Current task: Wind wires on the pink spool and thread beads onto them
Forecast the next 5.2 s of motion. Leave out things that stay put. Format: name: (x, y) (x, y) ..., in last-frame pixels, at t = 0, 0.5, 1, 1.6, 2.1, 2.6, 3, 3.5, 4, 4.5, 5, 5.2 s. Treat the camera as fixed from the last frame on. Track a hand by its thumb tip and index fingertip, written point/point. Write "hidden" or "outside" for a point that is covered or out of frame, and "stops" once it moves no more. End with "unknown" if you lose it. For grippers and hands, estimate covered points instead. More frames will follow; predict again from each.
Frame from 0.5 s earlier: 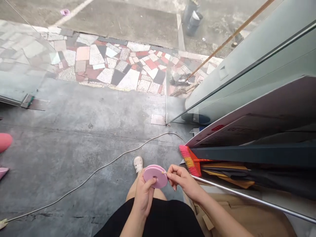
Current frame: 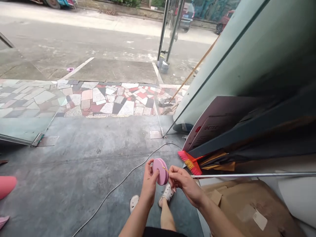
pink foam spool with beaded line: (160, 171) (191, 210) outside hidden hidden hidden hidden hidden hidden hidden hidden hidden
left hand: (159, 167)/(154, 160) (190, 210)/(182, 195) outside unknown
right hand: (169, 172)/(172, 177) outside unknown

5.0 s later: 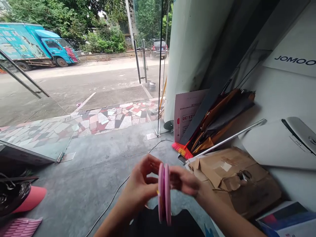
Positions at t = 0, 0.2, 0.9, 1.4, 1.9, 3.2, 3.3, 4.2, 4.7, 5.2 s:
pink foam spool with beaded line: (164, 194) (160, 175) (169, 182) (159, 176) (172, 207) (158, 175) (163, 193) (169, 201) (163, 188) (154, 179)
left hand: (166, 185)/(160, 172) (162, 176)/(157, 166) (169, 178)/(164, 168) (163, 177)/(156, 166) (167, 191)/(164, 177) (159, 176)/(154, 167) (165, 186)/(158, 172) (170, 188)/(163, 174) (160, 185)/(157, 172) (155, 178)/(148, 167)
right hand: (168, 174)/(174, 185) (171, 187)/(171, 195) (178, 177)/(178, 185) (170, 188)/(172, 198) (170, 175)/(174, 186) (169, 182)/(171, 191) (165, 178)/(171, 188) unknown

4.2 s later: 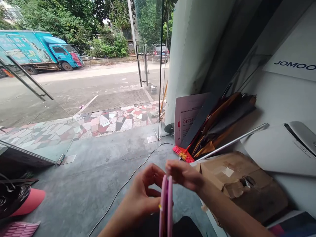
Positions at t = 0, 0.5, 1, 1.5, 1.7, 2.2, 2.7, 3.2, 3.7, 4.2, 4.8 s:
pink foam spool with beaded line: (166, 207) (161, 193) (152, 183) (158, 208) (152, 181) (157, 194) (151, 208) (73, 217) outside hidden hidden
left hand: (168, 193)/(161, 178) (158, 189)/(155, 176) (153, 182)/(147, 171) (161, 197)/(154, 181) (154, 181)/(148, 171) (160, 188)/(151, 174) (154, 198)/(147, 183) (72, 207)/(67, 199) outside unknown

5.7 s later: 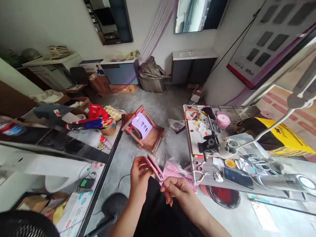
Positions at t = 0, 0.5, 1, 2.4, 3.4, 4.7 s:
pink foam spool with beaded line: (156, 169) (152, 122) (163, 110) (186, 117) (176, 125) (173, 123)
left hand: (153, 166)/(146, 160) (152, 119)/(152, 122) (166, 108)/(164, 106) (189, 112)/(194, 115) (178, 121)/(180, 126) (177, 122)/(176, 124)
right hand: (164, 181)/(161, 193) (150, 123)/(152, 121) (162, 112)/(163, 111) (200, 139)/(198, 140) (193, 137)/(193, 138) (172, 123)/(172, 124)

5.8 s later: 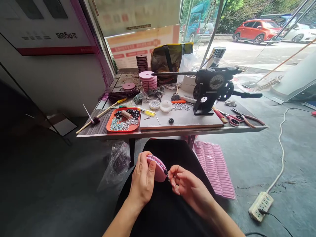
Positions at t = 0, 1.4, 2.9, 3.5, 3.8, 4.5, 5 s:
pink foam spool with beaded line: (157, 169) hidden (149, 169) (144, 167) (152, 171) (169, 207) (163, 191)
right hand: (175, 175)/(171, 174) (177, 181)/(172, 178) (164, 180)/(161, 195) (197, 153)/(200, 156) (194, 165)/(188, 158) (172, 177)/(164, 160) (163, 168)/(161, 173)

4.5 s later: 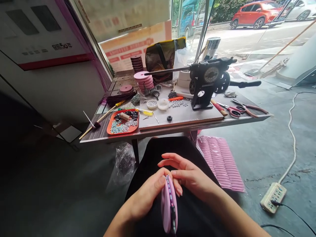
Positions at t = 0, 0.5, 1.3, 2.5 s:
pink foam spool with beaded line: (169, 204) (165, 190) (159, 176) (158, 176)
left hand: (169, 175)/(178, 191) (160, 166)/(165, 181) (153, 158)/(159, 169) (150, 161)/(158, 171)
right hand: (172, 175)/(163, 158) (164, 167)/(163, 171) (172, 179)/(172, 188) (166, 182)/(169, 188)

